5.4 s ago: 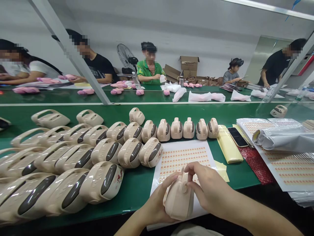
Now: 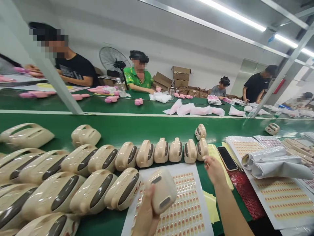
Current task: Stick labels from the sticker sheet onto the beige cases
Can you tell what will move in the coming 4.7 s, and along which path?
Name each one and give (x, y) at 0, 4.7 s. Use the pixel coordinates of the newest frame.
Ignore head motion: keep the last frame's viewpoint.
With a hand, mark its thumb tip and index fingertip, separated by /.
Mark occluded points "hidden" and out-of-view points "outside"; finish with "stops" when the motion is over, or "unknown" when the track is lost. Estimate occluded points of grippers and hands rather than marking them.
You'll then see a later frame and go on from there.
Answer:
beige case with handle: (162, 190) (207, 169)
beige case with handle: (86, 136) (167, 186)
left hand: (154, 181)/(154, 178) (158, 178)/(161, 174)

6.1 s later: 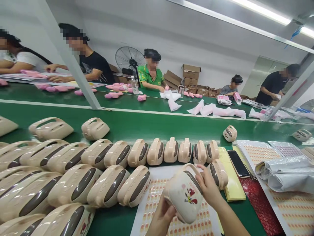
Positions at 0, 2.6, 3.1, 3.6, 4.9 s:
beige case with handle: (184, 193) (193, 169) stops
beige case with handle: (95, 128) hidden hidden (176, 191) (168, 199)
right hand: (197, 175)/(194, 167) (222, 153)/(223, 153) (220, 152)/(221, 151) (204, 173)/(204, 176) (185, 178)/(183, 168)

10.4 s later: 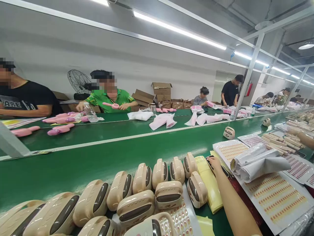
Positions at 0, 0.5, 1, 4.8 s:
right hand: (208, 152)/(209, 152) (204, 156)/(206, 155) (184, 178)/(186, 182) (179, 198)/(180, 177)

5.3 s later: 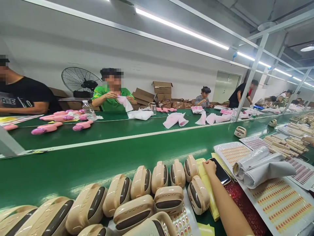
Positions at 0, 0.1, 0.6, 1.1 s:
right hand: (204, 160)/(205, 159) (203, 159)/(204, 159) (178, 196)/(181, 199) (162, 208)/(165, 213)

